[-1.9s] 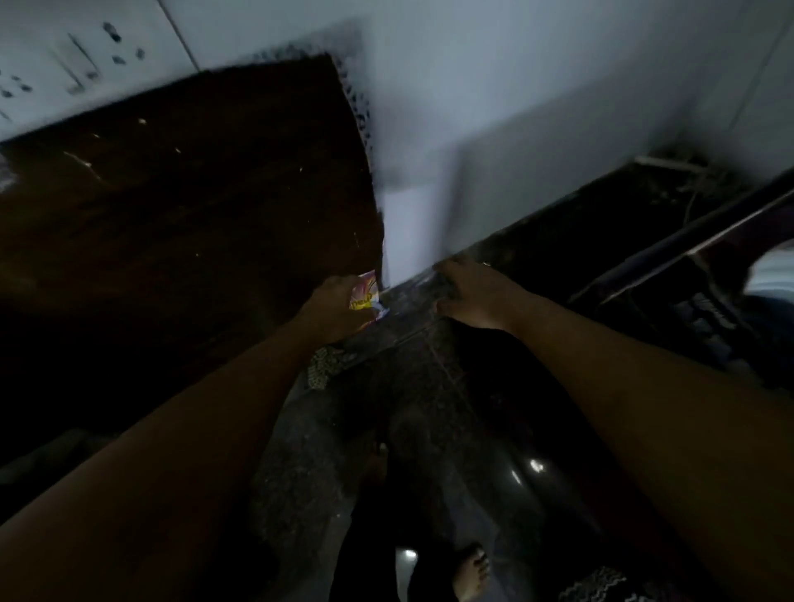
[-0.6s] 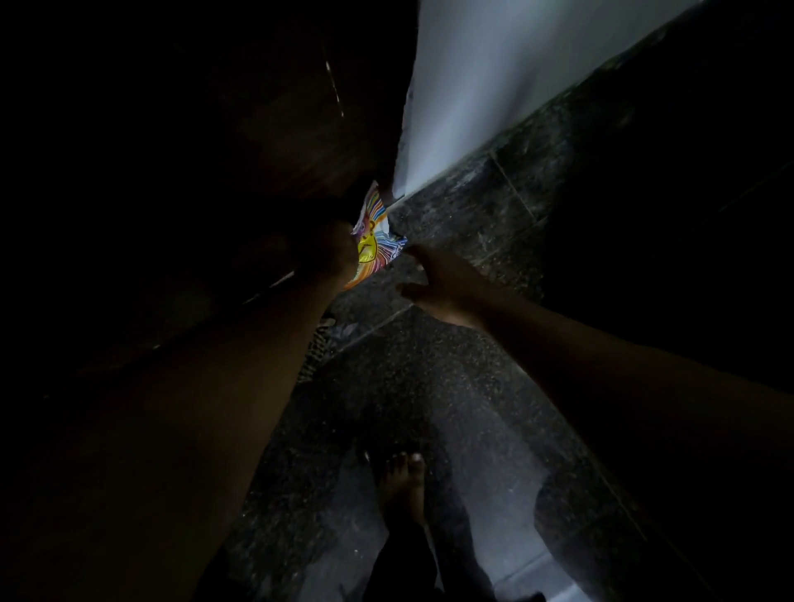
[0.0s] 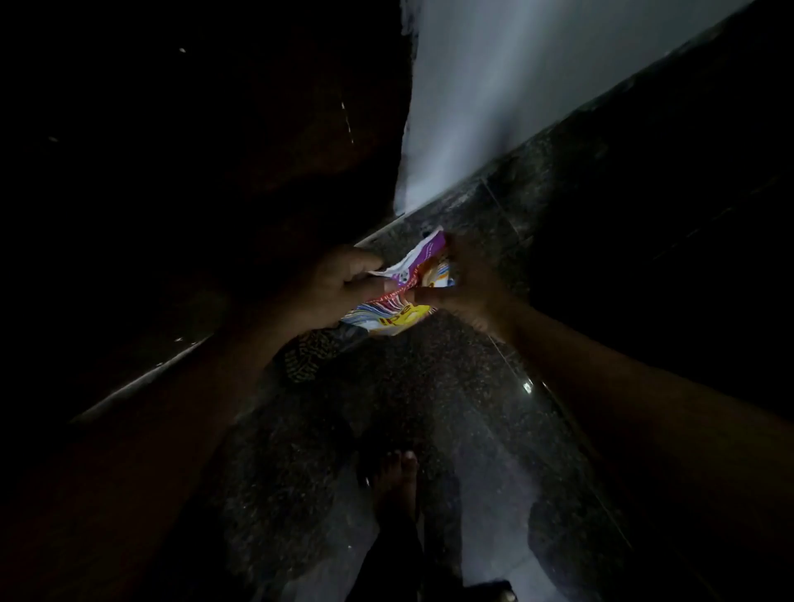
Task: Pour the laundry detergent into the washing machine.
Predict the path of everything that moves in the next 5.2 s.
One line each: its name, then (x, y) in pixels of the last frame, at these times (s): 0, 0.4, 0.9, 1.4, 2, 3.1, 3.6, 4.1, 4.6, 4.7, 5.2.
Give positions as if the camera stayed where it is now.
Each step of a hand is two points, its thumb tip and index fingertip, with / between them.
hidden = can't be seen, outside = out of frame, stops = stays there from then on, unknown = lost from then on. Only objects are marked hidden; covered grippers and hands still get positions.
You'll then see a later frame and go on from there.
colorful Ghadi detergent packet: (401, 289) (491, 369) hidden hidden hidden hidden hidden hidden hidden hidden hidden
left hand: (396, 282)/(384, 287) (488, 353)/(474, 325) unknown
right hand: (407, 298)/(419, 259) (519, 354)/(494, 338) unknown

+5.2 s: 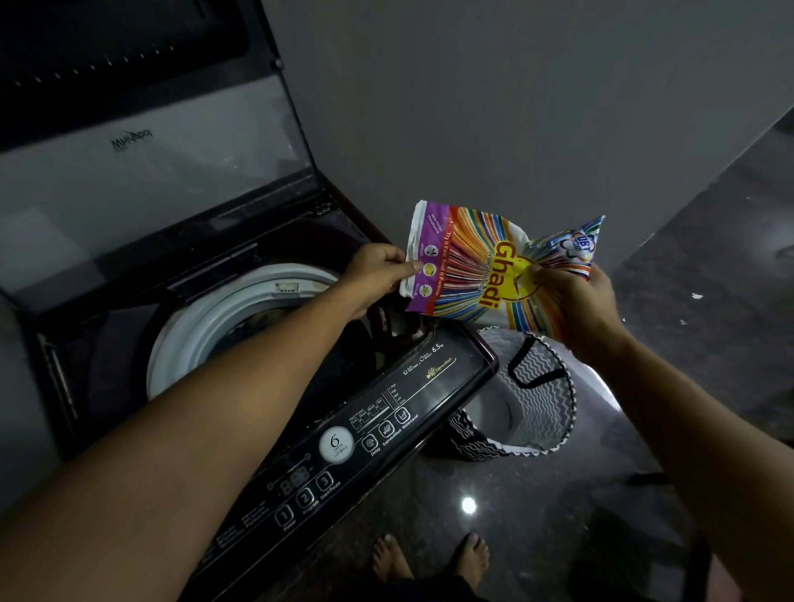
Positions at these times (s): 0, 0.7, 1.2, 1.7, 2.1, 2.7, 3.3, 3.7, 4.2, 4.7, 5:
left hand: (422, 266)/(417, 269) (418, 270)/(415, 272) (417, 269)/(415, 272) (421, 256)/(418, 260) (422, 252)/(420, 257) (422, 247)/(419, 253) (422, 247)/(419, 252) (422, 251)/(419, 256) stops

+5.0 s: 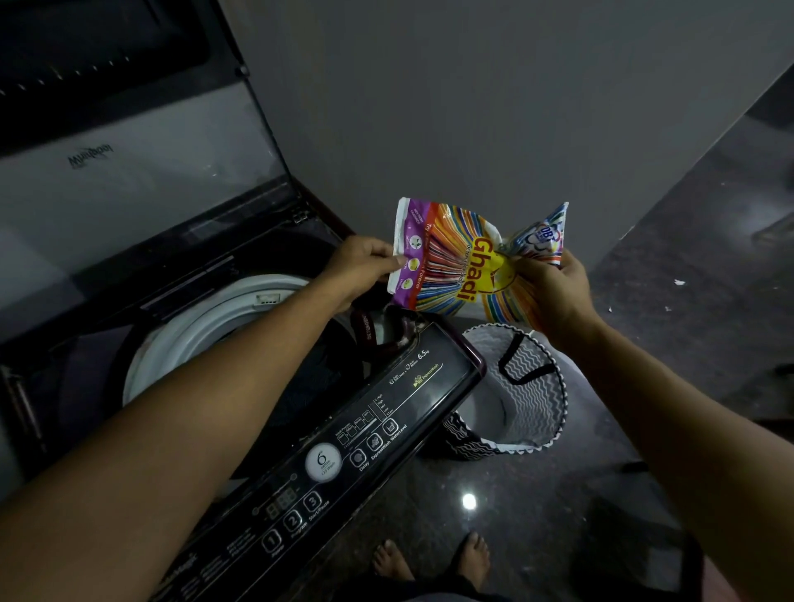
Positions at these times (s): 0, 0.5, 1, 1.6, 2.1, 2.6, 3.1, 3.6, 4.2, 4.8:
colorful Ghadi detergent packet: (470, 263) (470, 263) (467, 265) (478, 261) (490, 223) (483, 177) (398, 206) (152, 422) hidden outside
left hand: (403, 259)/(398, 265) (404, 257)/(398, 264) (401, 261)/(396, 266) (421, 236)/(419, 239) (485, 153)/(470, 150) (508, 57)/(484, 60) (395, 38)/(379, 40) unknown
right hand: (516, 265)/(515, 250) (516, 265)/(517, 251) (515, 267)/(515, 251) (520, 267)/(515, 263) (539, 216)/(486, 234) (501, 174)/(436, 191) (398, 197)/(329, 224) (283, 291)/(127, 332) outside outside

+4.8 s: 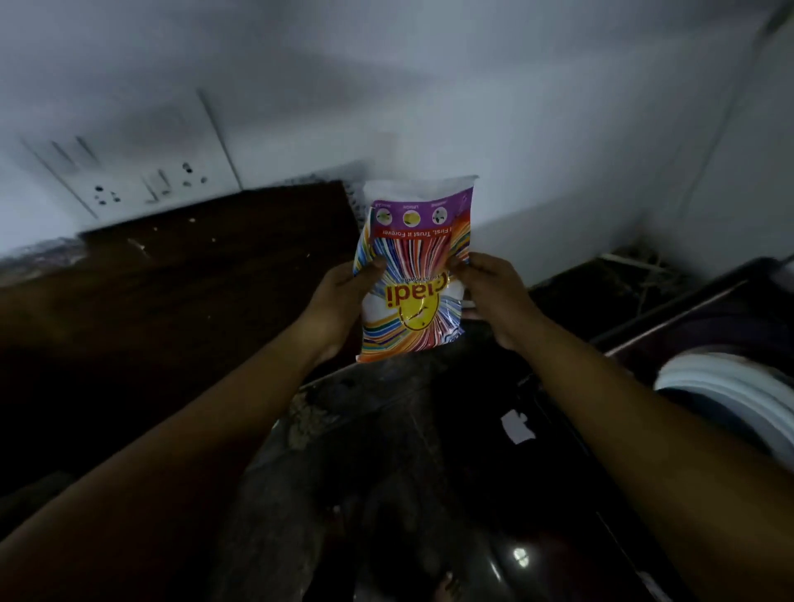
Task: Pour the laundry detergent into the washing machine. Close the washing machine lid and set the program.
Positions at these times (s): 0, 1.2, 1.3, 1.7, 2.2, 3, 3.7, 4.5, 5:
colorful Ghadi detergent packet: (413, 271) (345, 364) (345, 363) (345, 362) (360, 377) stops
left hand: (382, 265)/(395, 269) (330, 369)/(330, 366) (329, 367)/(331, 367) (331, 368)/(328, 366) (361, 321)/(365, 318) (687, 111)/(682, 120) outside outside outside
right hand: (448, 256)/(436, 266) (365, 360)/(359, 363) (367, 360)/(359, 360) (364, 363)/(358, 357) (384, 318)/(384, 312) (761, 177)/(743, 175) outside outside outside

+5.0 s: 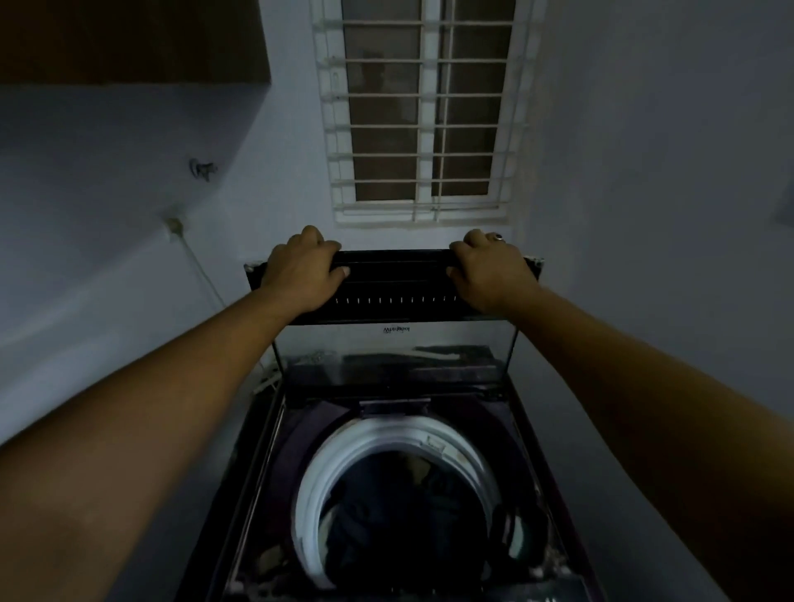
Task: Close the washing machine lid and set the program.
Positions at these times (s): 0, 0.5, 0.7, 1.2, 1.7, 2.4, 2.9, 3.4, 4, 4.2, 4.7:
black and glass washing machine lid: (396, 320) (403, 393) (403, 409) (397, 458) (399, 466) stops
left hand: (347, 268)/(337, 245) (345, 405)/(350, 389) (344, 447)/(348, 415) (349, 556)/(350, 488) (355, 593)/(362, 516) outside/(338, 545) outside/(322, 563) outside/(323, 569) outside/(324, 568) outside/(323, 567) outside/(324, 569)
right hand: (449, 269)/(459, 252) (462, 401)/(460, 383) (465, 443)/(463, 417) (468, 545)/(458, 486) (465, 587)/(453, 514) outside/(462, 541) outside/(477, 555) outside/(476, 553) outside/(476, 553) outside/(476, 553) outside/(475, 559)

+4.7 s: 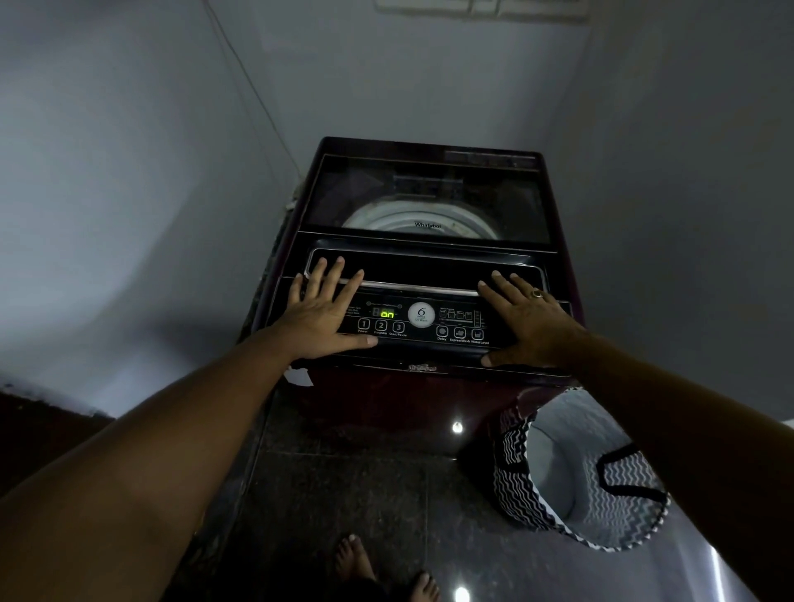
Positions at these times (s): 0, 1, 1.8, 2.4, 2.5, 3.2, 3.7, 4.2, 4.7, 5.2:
left hand: (375, 343)/(358, 269) (388, 400)/(371, 319) (397, 406)/(379, 319) (394, 411)/(378, 319) (394, 411)/(378, 319) (395, 410)/(378, 318) (394, 410)/(378, 318) (394, 407)/(378, 318) (410, 413)/(401, 322) (416, 408)/(397, 321)
right hand: (482, 364)/(484, 279) (477, 366)/(500, 295) (483, 380)/(500, 302) (494, 390)/(503, 310) (494, 391)/(502, 311) (491, 392)/(502, 311) stops

